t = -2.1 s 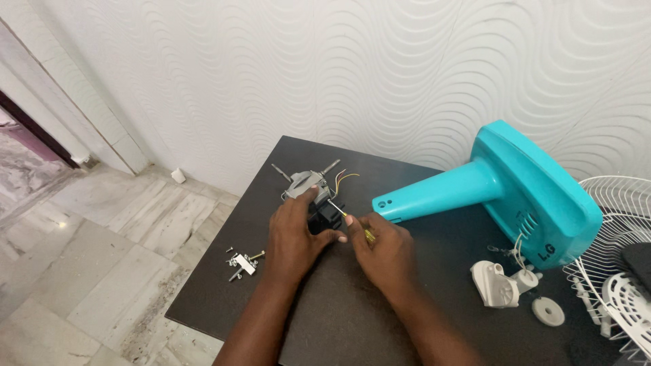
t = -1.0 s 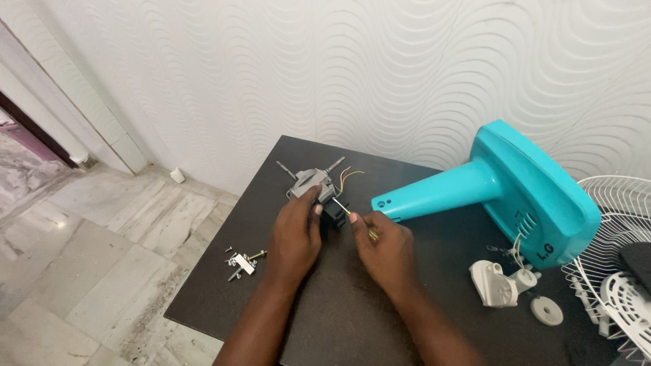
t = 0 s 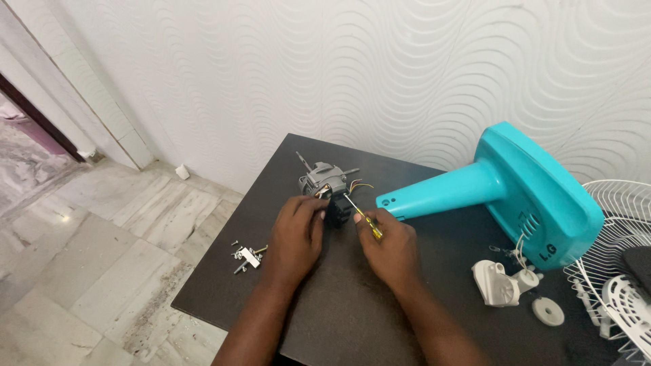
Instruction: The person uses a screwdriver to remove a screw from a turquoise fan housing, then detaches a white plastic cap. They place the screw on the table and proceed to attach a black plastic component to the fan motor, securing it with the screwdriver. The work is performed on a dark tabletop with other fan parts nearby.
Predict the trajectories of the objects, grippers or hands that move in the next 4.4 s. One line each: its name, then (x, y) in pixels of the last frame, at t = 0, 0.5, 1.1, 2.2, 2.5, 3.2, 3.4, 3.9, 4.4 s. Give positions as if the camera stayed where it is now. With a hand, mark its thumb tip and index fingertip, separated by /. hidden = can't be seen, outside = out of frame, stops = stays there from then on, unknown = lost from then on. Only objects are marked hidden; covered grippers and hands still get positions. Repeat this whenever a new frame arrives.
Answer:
yellow-handled screwdriver: (363, 216) (362, 218) (360, 218) (356, 219) (361, 217) (375, 208) (377, 206) (378, 206) (371, 209)
grey fan motor with black plastic gearbox: (328, 188) (326, 188) (326, 188) (326, 188) (326, 188) (328, 188) (324, 190) (329, 191) (341, 197)
left hand: (321, 213)/(324, 201) (264, 221)/(267, 211) (239, 243)/(237, 239) (339, 223)/(339, 210) (346, 225)/(342, 215) (346, 228)/(325, 193) (347, 227)/(318, 196) (351, 229)/(320, 197) (355, 244)/(341, 204)
right hand: (357, 217)/(365, 217) (355, 219)/(363, 219) (354, 222)/(362, 222) (349, 225)/(347, 221) (353, 223)/(352, 220) (363, 216)/(364, 210) stops

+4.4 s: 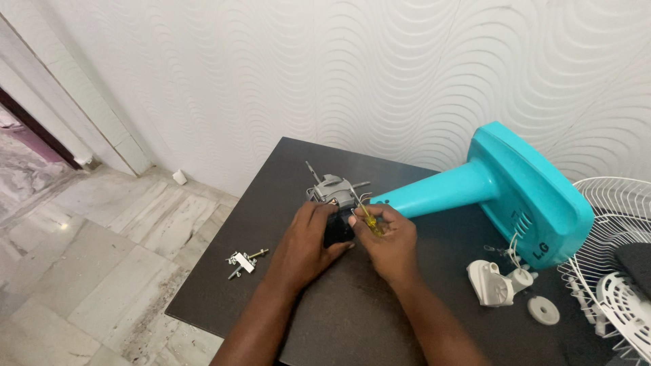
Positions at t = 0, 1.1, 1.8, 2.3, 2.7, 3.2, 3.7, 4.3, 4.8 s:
yellow-handled screwdriver: (365, 211) (361, 219) (369, 209) (359, 214) (353, 218) stops
grey fan motor with black plastic gearbox: (335, 200) (336, 205) (337, 203) (321, 193) (315, 190) stops
left hand: (349, 247)/(334, 207) (353, 255)/(339, 214) (354, 252)/(339, 212) (342, 235)/(322, 199) stops

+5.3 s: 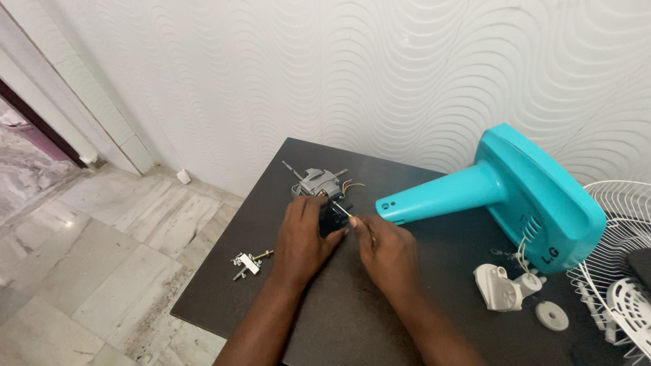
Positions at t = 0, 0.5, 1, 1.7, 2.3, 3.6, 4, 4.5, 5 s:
right hand: (352, 223)/(358, 221) (351, 226)/(360, 218) (352, 226)/(362, 221) (357, 216)/(367, 208) (355, 220)/(370, 206) (356, 221)/(368, 210) (356, 227)/(362, 213) stops

